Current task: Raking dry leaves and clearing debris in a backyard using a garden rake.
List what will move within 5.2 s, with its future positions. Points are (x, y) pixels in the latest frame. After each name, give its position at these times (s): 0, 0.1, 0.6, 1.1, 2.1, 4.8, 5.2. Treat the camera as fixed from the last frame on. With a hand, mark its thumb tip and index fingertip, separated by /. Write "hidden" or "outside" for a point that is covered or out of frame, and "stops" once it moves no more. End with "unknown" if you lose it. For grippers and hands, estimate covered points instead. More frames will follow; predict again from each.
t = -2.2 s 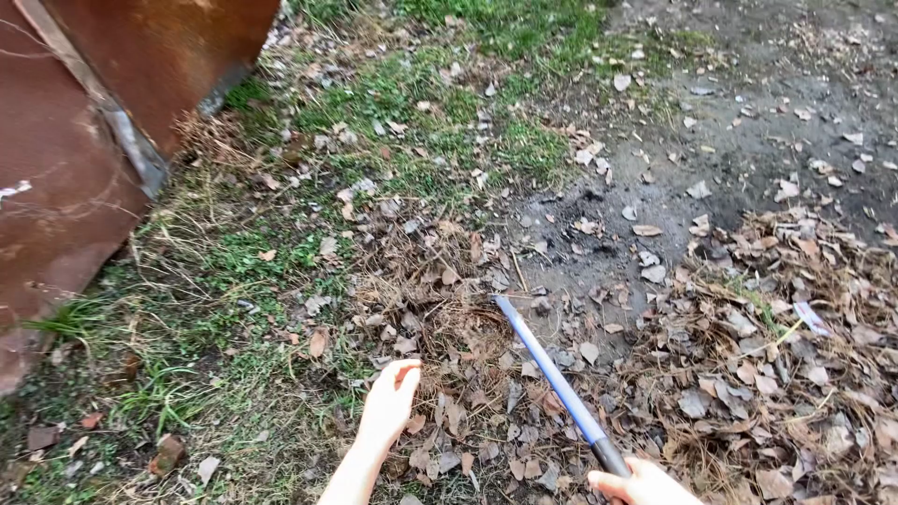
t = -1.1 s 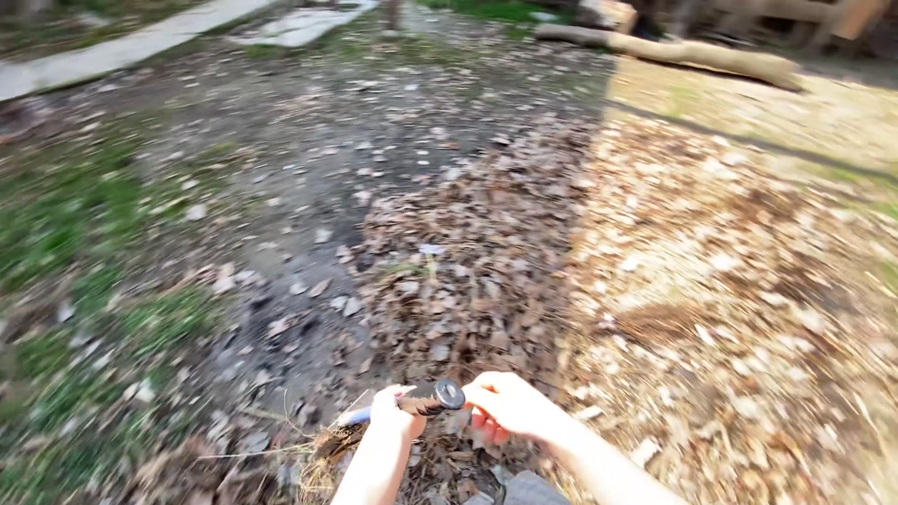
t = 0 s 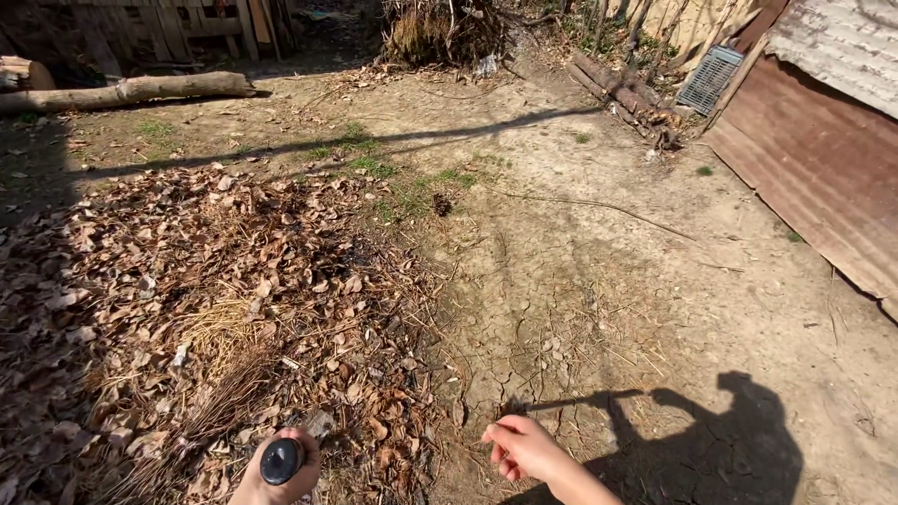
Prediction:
blue-handled garden rake: (292, 449) (320, 413) (391, 302) (450, 274) (514, 220) (472, 238) (495, 279)
long thin branch: (596, 205) (596, 205) (596, 205) (596, 205) (596, 205) (470, 186) (427, 178)
left hand: (290, 430)/(281, 428) (311, 396)/(320, 394) (390, 291)/(391, 284) (448, 262)/(451, 260) (522, 213)/(520, 214) (460, 221)/(460, 230) (480, 263)/(484, 273)
right hand: (489, 434)/(484, 443) (499, 410)/(492, 419) (591, 323)/(584, 329) (626, 275)/(620, 278) (639, 209)/(636, 208) (458, 42)/(466, 52) (399, 93)/(387, 83)

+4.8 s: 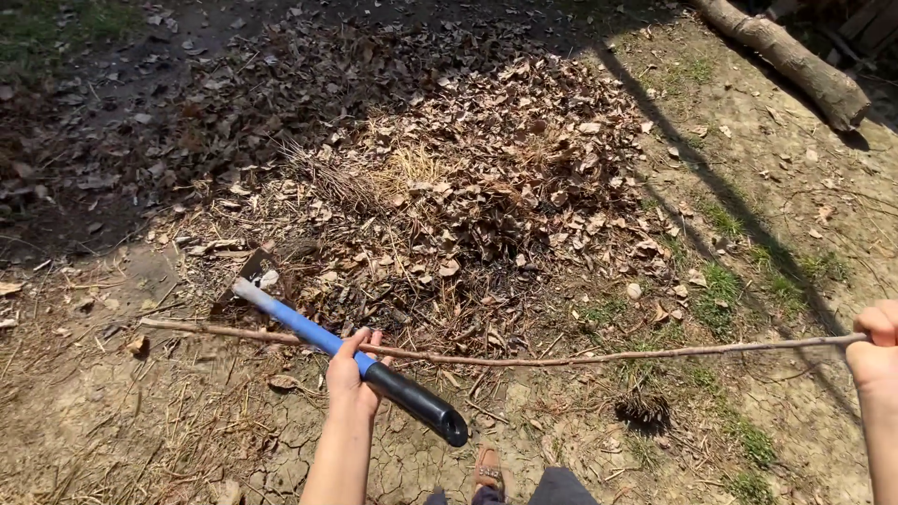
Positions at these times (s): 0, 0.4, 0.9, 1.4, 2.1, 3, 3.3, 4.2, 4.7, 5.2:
blue-handled garden rake: (337, 346) (259, 372) (151, 333) (47, 271) outside outside outside outside outside outside
long thin branch: (519, 362) (458, 280) (309, 187) (192, 142) (26, 54) (19, 8) (5, 8) outside outside outside
left hand: (366, 330)/(358, 333) (291, 356)/(278, 362) (199, 312)/(182, 321) (83, 272)/(81, 276) (8, 154)/(1, 151) outside outside (1, 53)/(6, 52) outside/(6, 50) outside/(5, 57)
right hand: (887, 289)/(888, 315) (603, 213)/(620, 192) (252, 271)/(279, 261) (156, 212)/(196, 211) (0, 135)/(46, 135) (62, 83)/(92, 87) (44, 72)/(73, 82) outside (36, 37)/(60, 61) outside/(14, 37)

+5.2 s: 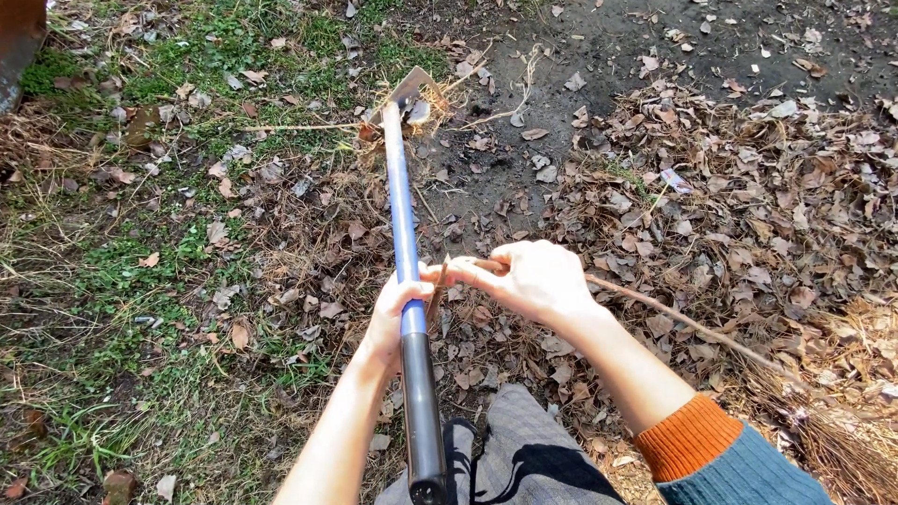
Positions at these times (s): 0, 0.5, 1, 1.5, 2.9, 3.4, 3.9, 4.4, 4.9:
blue-handled garden rake: (407, 269) (414, 264) (411, 299) (397, 311) (344, 305) (403, 299) (402, 294) (388, 283) (388, 275)
long thin branch: (617, 289) (522, 288) (543, 328) (575, 367) (828, 384) hidden hidden hidden hidden
short broken wooden stick: hidden (431, 337) (437, 383) (419, 388) (396, 424) (430, 408) (439, 356) (576, 288) (541, 284)
left hand: (432, 291)/(428, 274) (442, 275)/(428, 271) (431, 295)/(426, 296) (408, 296)/(409, 297) (362, 292)/(355, 295) (418, 283)/(413, 287) (425, 282)/(420, 281) (389, 261)/(406, 290) (388, 258)/(410, 281)
right hand: (450, 264)/(500, 288) (443, 231)/(457, 247) (439, 268)/(448, 268) (430, 315)/(443, 314) (684, 328)/(704, 336) (434, 405)/(429, 380) (445, 413)/(437, 409) (551, 267)/(548, 266) (528, 293)/(529, 281)

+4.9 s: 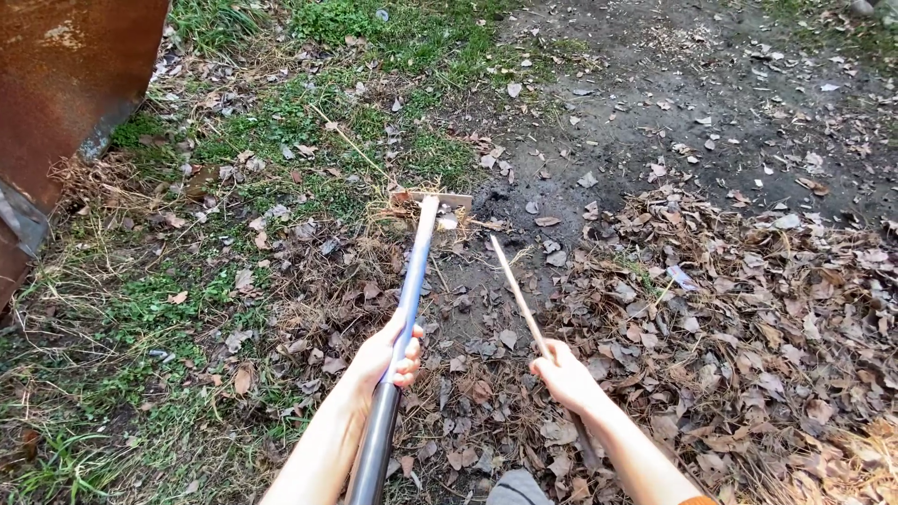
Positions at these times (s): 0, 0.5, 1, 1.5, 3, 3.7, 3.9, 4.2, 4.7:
blue-handled garden rake: (403, 325) (417, 329) (410, 353) (409, 338) (458, 347) (472, 371) (470, 367) (457, 324) (450, 318)
short broken wooden stick: (544, 351) (557, 347) (543, 335) (537, 322) (541, 322) (536, 322) (528, 328) (522, 329) (530, 347)
left hand: (405, 310)/(422, 334) (418, 329)/(435, 327) (431, 345)/(427, 356) (432, 337)/(419, 357) (476, 353)/(467, 370) (489, 383)/(473, 388) (483, 381)/(474, 382) (472, 333)/(456, 344) (472, 321)/(468, 334)
right hand: (531, 358)/(533, 347) (550, 360)/(550, 324) (548, 355)/(527, 326) (543, 343)/(527, 317) (538, 330)/(540, 329) (534, 326)/(533, 328) (520, 343)/(511, 332) (525, 341)/(526, 335) (529, 357)/(529, 341)

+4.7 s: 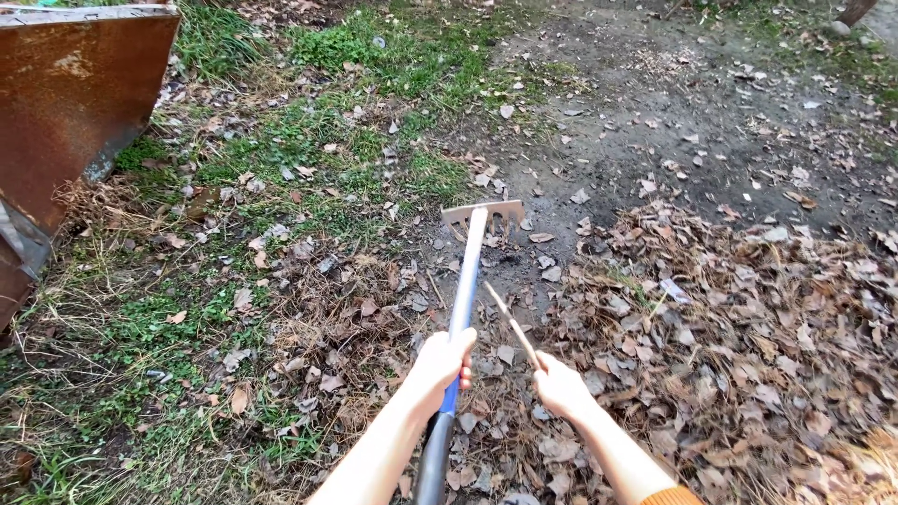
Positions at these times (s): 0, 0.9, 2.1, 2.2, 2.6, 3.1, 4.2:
blue-handled garden rake: (457, 334) (401, 341) (468, 419) (482, 411) (438, 408) (380, 404) (409, 303)
short broken wooden stick: (536, 362) (353, 323) outside outside outside (231, 493) (228, 451)
heap of dry leaves and dead grass: (354, 316) (354, 316) (368, 333) (367, 338) (354, 333) (354, 333) (349, 325)
left hand: (479, 337)/(475, 349) (415, 338)/(412, 343) outside outside outside outside (240, 462)/(239, 462)
right hand: (535, 372)/(534, 356) (418, 451)/(429, 427) (509, 402)/(513, 395) (528, 397)/(535, 391) unknown

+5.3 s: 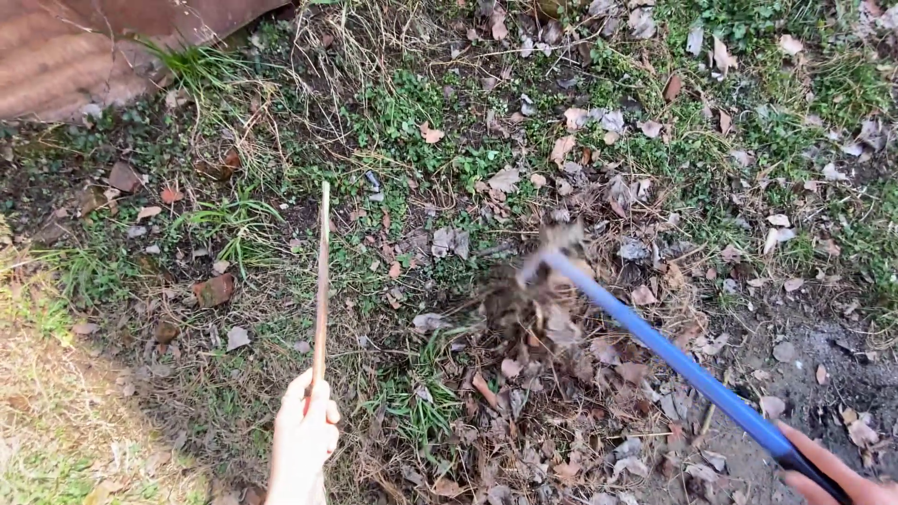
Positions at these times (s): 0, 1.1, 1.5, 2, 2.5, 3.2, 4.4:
blue-handled garden rake: hidden hidden (622, 370) (684, 461) (679, 471) (673, 486) (560, 436)
short broken wooden stick: (320, 337) (362, 302) (412, 302) (413, 310) (429, 319) (427, 316) (359, 335)
heap of dry leaves and dead grass: hidden hidden (726, 387) (729, 421) (756, 436) (800, 461) (800, 461)
left hand: (325, 387)/(327, 370) (364, 345)/(358, 328) (415, 340)/(416, 326) (411, 350)/(416, 339) (437, 355)/(434, 340) (431, 356)/(422, 340) (360, 378)/(363, 357)

